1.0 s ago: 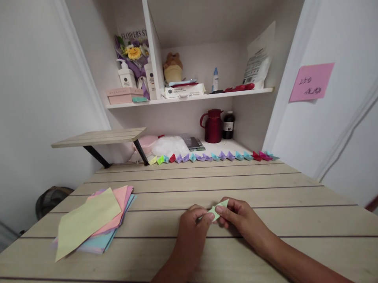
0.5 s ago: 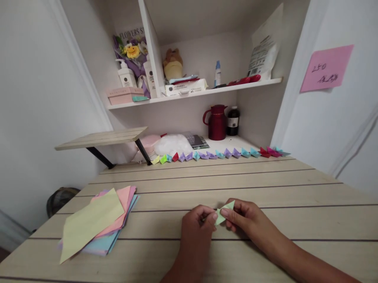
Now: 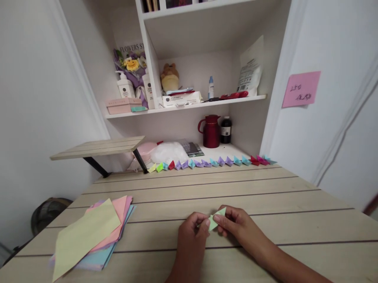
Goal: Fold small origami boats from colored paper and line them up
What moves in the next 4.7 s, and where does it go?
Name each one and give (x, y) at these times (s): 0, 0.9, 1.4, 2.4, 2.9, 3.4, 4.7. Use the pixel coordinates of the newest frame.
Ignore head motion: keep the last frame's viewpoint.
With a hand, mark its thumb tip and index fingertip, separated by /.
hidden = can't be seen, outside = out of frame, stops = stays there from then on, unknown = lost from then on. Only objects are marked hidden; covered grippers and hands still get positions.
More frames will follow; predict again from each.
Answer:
light green origami paper: (217, 219) (210, 214) (216, 219) (207, 211) (216, 221) (218, 224) (192, 207)
left hand: (208, 219)/(211, 226) (208, 219)/(208, 223) (210, 223)/(211, 229) (204, 217)/(204, 221) (212, 225)/(213, 230) (213, 226)/(214, 231) (193, 208)/(194, 213)
right hand: (212, 215)/(217, 227) (222, 208)/(216, 228) (213, 227)/(217, 234) (222, 206)/(215, 217) (217, 219)/(226, 230) (215, 220)/(223, 228) (215, 214)/(215, 230)

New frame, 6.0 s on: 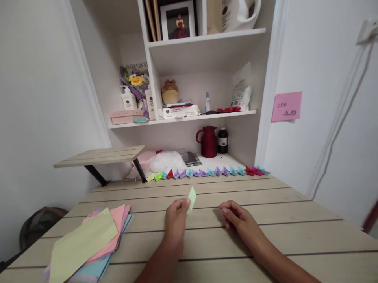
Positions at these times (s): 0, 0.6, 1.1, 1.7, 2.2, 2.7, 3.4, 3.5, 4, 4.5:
right hand: (220, 211)/(220, 216) (207, 172)/(208, 170) (204, 174)/(205, 173) (202, 177)/(205, 175) (202, 176)/(204, 175) (213, 174)/(215, 174) (211, 176)/(213, 175) (211, 176)/(213, 175) (216, 174)/(218, 173) (218, 174)/(220, 173)

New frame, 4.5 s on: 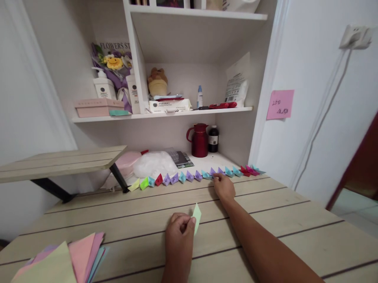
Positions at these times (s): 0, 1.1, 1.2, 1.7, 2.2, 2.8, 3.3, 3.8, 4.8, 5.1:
light green origami paper: (197, 216) (208, 220) (217, 224) (207, 225) (217, 229) (216, 230) (207, 227) (210, 226) (218, 234) (217, 233)
left hand: (195, 216)/(196, 226) (205, 221)/(205, 225) (212, 225)/(213, 231) (207, 223)/(211, 230) (216, 228)/(216, 238) (214, 229)/(204, 221) (208, 224)/(208, 229) (211, 226)/(212, 232) (217, 232)/(219, 242) (216, 232)/(216, 239)
right hand: (214, 177)/(216, 175) (219, 221)/(214, 223) (218, 225)/(217, 233) (218, 226)/(215, 235) (219, 226)/(224, 238) (217, 229)/(219, 238) (223, 229)/(218, 244) (218, 234)/(220, 245) (224, 226)/(218, 235) (219, 233)/(216, 231)

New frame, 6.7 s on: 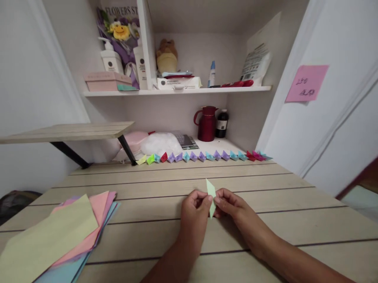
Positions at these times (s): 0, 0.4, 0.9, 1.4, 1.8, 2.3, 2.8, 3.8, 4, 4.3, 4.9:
light green origami paper: (211, 197) (218, 196) (231, 205) (231, 206) (234, 213) (234, 217) (228, 210) (213, 188) (213, 193) (212, 196) (212, 205)
left hand: (212, 194)/(209, 199) (211, 191)/(213, 189) (210, 195)/(213, 188) (212, 197)/(218, 199) (217, 200)/(227, 211) (217, 201)/(224, 218) (222, 206)/(219, 207) (204, 192)/(200, 185) (201, 190)/(202, 191) (205, 194)/(207, 194) (206, 216)/(212, 203)
right hand: (212, 195)/(216, 203) (219, 193)/(217, 196) (223, 202)/(216, 203) (221, 197)/(216, 201) (218, 200)/(222, 213) (217, 201)/(222, 216) (217, 191)/(221, 208) (223, 188)/(225, 195) (221, 191)/(223, 196) (220, 196)/(223, 200) (223, 205)/(219, 203)

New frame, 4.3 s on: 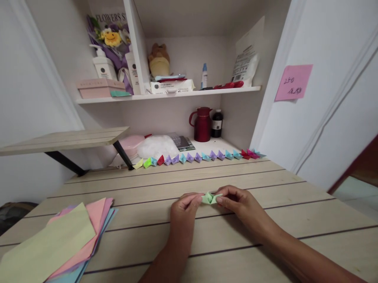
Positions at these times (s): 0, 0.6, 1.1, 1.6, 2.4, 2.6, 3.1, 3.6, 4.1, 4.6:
light green origami paper: (209, 199) (210, 208) (212, 211) (211, 211) (212, 217) (214, 217) (216, 226) (217, 218) (217, 221) (215, 217)
left hand: (202, 198)/(205, 197) (204, 219)/(210, 206) (203, 221)/(209, 212) (204, 221)/(209, 213) (205, 220)/(207, 218) (203, 218)/(205, 211) (212, 232)/(211, 230) (213, 230)/(212, 232) (213, 232)/(209, 235) (204, 226)/(205, 235)
right hand: (217, 199)/(220, 202) (221, 208)/(217, 205) (220, 219)/(214, 207) (217, 215)/(211, 210) (215, 214)/(213, 218) (217, 214)/(213, 218) (216, 221)/(213, 225) (222, 209)/(213, 200) (222, 210)/(220, 214) (229, 215)/(216, 208)

